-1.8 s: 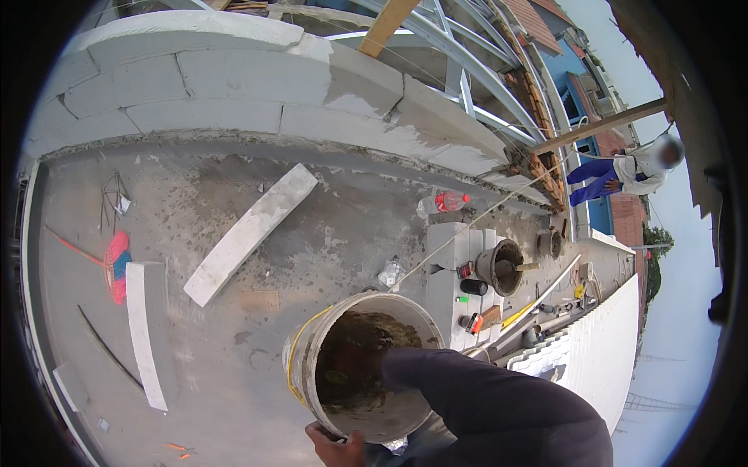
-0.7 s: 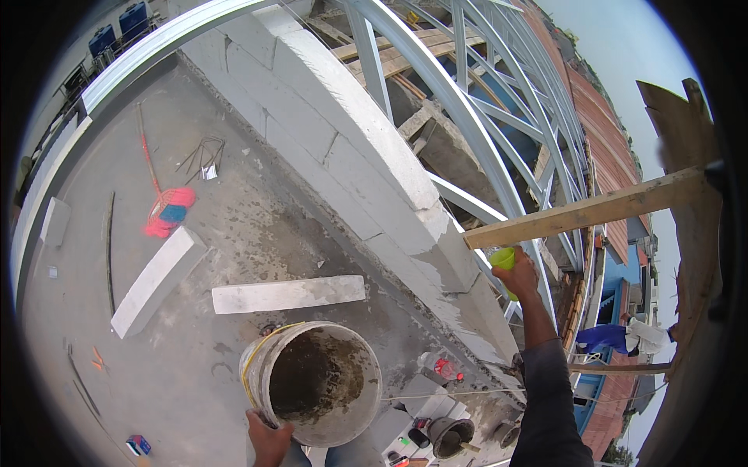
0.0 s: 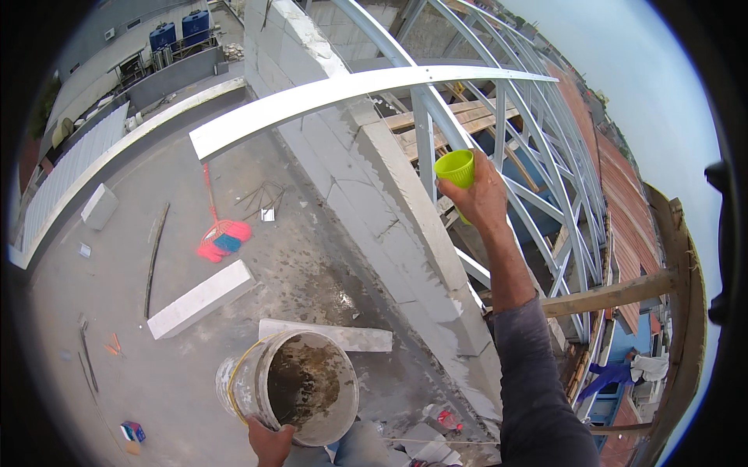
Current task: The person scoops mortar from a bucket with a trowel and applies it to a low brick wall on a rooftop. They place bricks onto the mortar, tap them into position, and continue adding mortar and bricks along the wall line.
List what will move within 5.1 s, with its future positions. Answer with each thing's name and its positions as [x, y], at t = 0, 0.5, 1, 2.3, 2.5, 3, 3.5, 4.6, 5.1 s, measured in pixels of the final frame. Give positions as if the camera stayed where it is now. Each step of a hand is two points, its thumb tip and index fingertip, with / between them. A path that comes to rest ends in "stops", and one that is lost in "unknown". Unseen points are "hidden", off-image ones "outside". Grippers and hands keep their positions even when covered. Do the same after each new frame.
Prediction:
large white bucket with yellow handle: [298, 386] [356, 406] [338, 356] [180, 337] [189, 334] [193, 316] [193, 321] [166, 296] [217, 313]
green plastic cup: [457, 174] [369, 394] hidden [346, 45] [325, 15] [320, 25] outside [194, 274] [198, 329]
left hand: [287, 430]/[260, 418] [348, 446]/[314, 433] [330, 411]/[289, 395] [201, 329]/[198, 346] [210, 318]/[210, 337] [208, 301]/[212, 320] [201, 302]/[209, 320] [134, 307]/[142, 315] [178, 292]/[181, 297]
right hand: [439, 191]/[464, 164] [338, 404]/[335, 392] [294, 397]/[284, 376] [332, 40]/[347, 35] [312, 10]/[327, 5] [312, 19]/[324, 15] outside [178, 292]/[212, 255] [237, 404]/[253, 397]

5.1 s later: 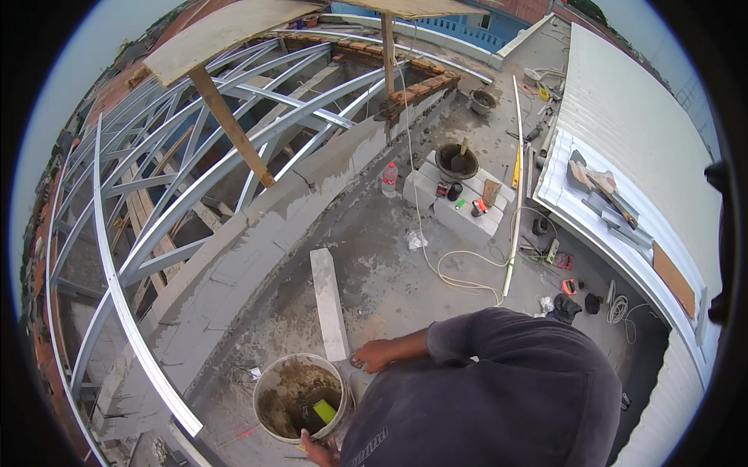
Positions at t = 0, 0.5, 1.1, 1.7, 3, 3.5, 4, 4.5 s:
large white bucket with yellow handle: [302, 399] [371, 348] [476, 274] [502, 301] [489, 239] hidden hidden hidden
green plastic cup: [325, 411] [369, 375] [442, 285] [491, 295] hidden hidden hidden hidden
small dark mortar bucket: [456, 165] [456, 165] [456, 165] [456, 165] [456, 165] [456, 165] [454, 161] [427, 143]
trowel with wooden handle: [460, 156] [460, 156] [460, 156] [460, 156] [460, 156] [460, 156] [457, 154] [417, 137]
left hand: [298, 429]/[307, 427] [328, 367]/[328, 368] [437, 269]/[425, 274] [426, 313]/[406, 321] [404, 226]/[398, 231] [371, 215]/[368, 215] [364, 219]/[361, 220] [356, 206]/[355, 205]
right hand: [367, 375]/[363, 362] [398, 359]/[406, 366] [461, 319]/[454, 321] [486, 317]/[482, 316] [439, 206]/[442, 203] [480, 165]/[491, 169] [471, 145]/[466, 150] [425, 132]/[431, 137]

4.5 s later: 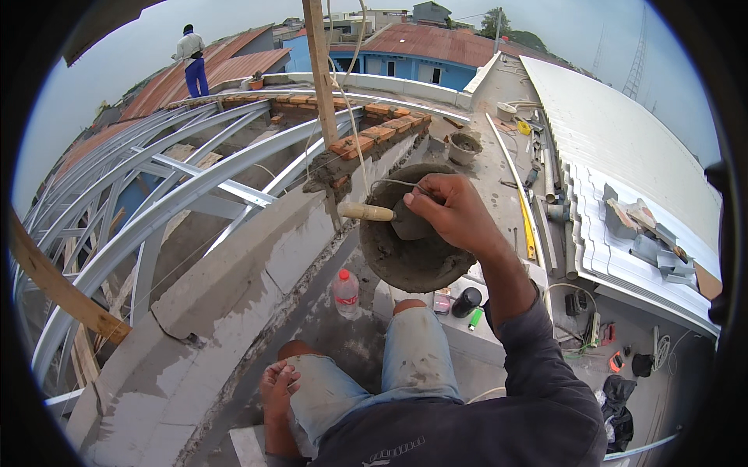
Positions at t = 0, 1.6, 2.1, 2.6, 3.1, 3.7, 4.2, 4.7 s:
small dark mortar bucket: [418, 230] [319, 362] [288, 357] [298, 371] [298, 372] [302, 363] [268, 367] [266, 390]
trowel with wooden handle: [392, 216] [310, 355] [292, 368] [333, 348] [307, 370] [317, 376] [314, 285] [308, 171]
left hand: [284, 368]/[283, 364] [304, 397]/[286, 378] [283, 399]/[261, 378] [303, 409]/[275, 394] [289, 416]/[269, 398] [293, 399]/[272, 381] [257, 409]/[237, 395] [263, 435]/[241, 420]
right hand: [409, 200]/[424, 212] [344, 350]/[343, 345] [324, 362]/[312, 349] [353, 350]/[342, 338] [338, 369]/[333, 357] [339, 384]/[344, 380] [342, 285]/[352, 296] [332, 152]/[329, 150]

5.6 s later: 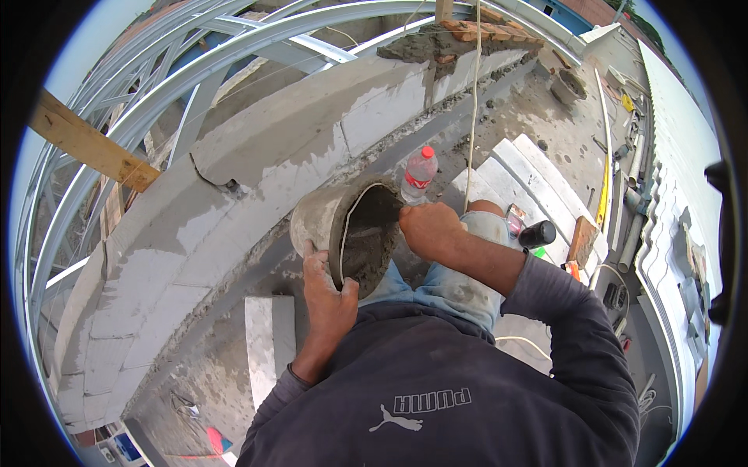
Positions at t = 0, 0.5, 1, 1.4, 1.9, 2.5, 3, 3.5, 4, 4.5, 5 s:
small dark mortar bucket: [347, 233] [342, 224] [338, 219] [350, 219] [353, 205] [363, 217] [366, 192] [405, 187] [363, 208] [367, 216] [408, 186]
trowel with wooden handle: [383, 210] [345, 244] [397, 89] [389, 44] [391, 220] [370, 229] [381, 196] [390, 213] [394, 80] [394, 35] [409, 183]
left hand: [343, 285]/[324, 256] [319, 271]/[301, 247] [309, 258]/[297, 238] [317, 254]/[306, 233] [324, 238]/[313, 215] [328, 244]/[324, 215] [333, 230]/[326, 203] [355, 216]/[354, 189] [330, 231]/[320, 209] [336, 242]/[326, 219] [360, 206]/[357, 177]
right hand: [411, 233]/[416, 226] [376, 264]/[383, 274] [440, 107]/[452, 112] [426, 25]/[421, 24] [406, 234]/[409, 240] [396, 247]/[391, 227] [392, 243]/[395, 228] [401, 243]/[393, 244] [388, 117]/[379, 108] [398, 57]/[387, 55] [408, 206]/[405, 202]

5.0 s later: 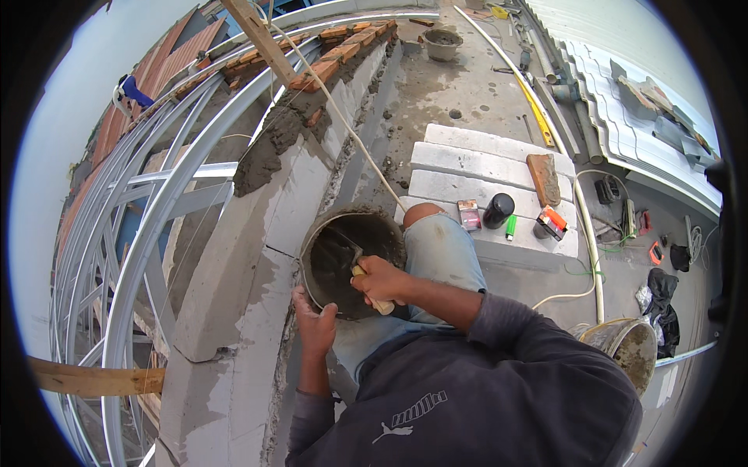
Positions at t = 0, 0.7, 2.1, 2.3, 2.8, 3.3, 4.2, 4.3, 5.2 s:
small dark mortar bucket: [353, 262] [314, 250] [312, 279] [322, 277] [319, 307] [323, 315] [334, 319] [335, 319] [326, 324]
trowel with wooden handle: [352, 259] [337, 258] [344, 280] [396, 302] [318, 287] [283, 109] [317, 90] [330, 139] [281, 213]
left hand: [326, 305]/[308, 284] [302, 298]/[282, 279] [319, 322]/[300, 314] [339, 337]/[321, 325] [308, 348]/[289, 335] [322, 363]/[306, 353] [321, 366]/[306, 350] [320, 365]/[304, 347] [309, 368]/[298, 354]
right hand: [364, 280]/[360, 277] [383, 262]/[365, 244] [369, 292]/[380, 289] [389, 292]/[393, 303] [362, 297]/[353, 302] [298, 97]/[279, 93] [336, 126]/[343, 126] [343, 165]/[350, 173] [295, 229]/[307, 237]

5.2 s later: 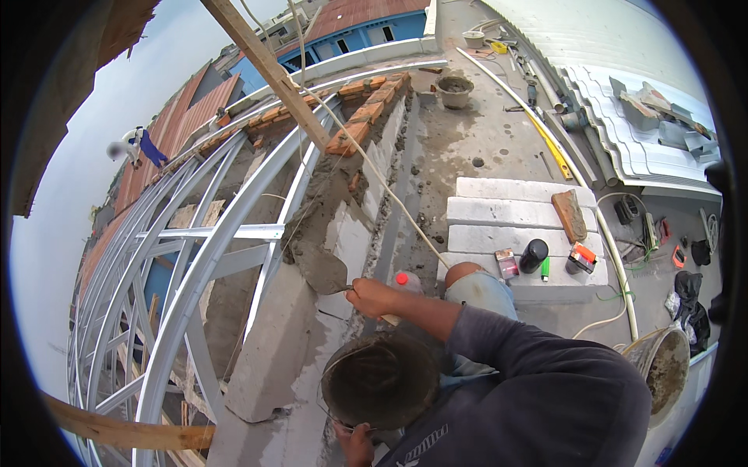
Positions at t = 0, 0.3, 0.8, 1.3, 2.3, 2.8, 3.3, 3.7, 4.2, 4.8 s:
small dark mortar bucket: [380, 381] [378, 385] [363, 391] [359, 380] [375, 370] [353, 363] [356, 356] [361, 429] [398, 383] [465, 241]
trowel with wooden handle: [331, 278] [362, 293] [358, 286] [437, 109] [525, 178] [402, 384] [400, 369] [576, 376] outside [697, 297]
clear water bottle with red label: [406, 284] [406, 284] [417, 304] [469, 230] [554, 184] stops
left hand: [365, 422]/[352, 410] [362, 429]/[343, 413] [362, 440]/[341, 425] [352, 430]/[338, 417] [365, 421]/[348, 411] [335, 413]/[317, 403] [314, 385]/[305, 372] [311, 446]/[312, 431] [343, 409]/[340, 400] [431, 274]/[403, 285]
right hand: [347, 293]/[358, 300] [394, 302]/[402, 299] [400, 289]/[394, 284] [482, 172]/[494, 156] [528, 231]/[532, 235] [438, 407]/[439, 404] [443, 419]/[428, 403] [568, 441]/[574, 421] outside [689, 335]/[688, 338]

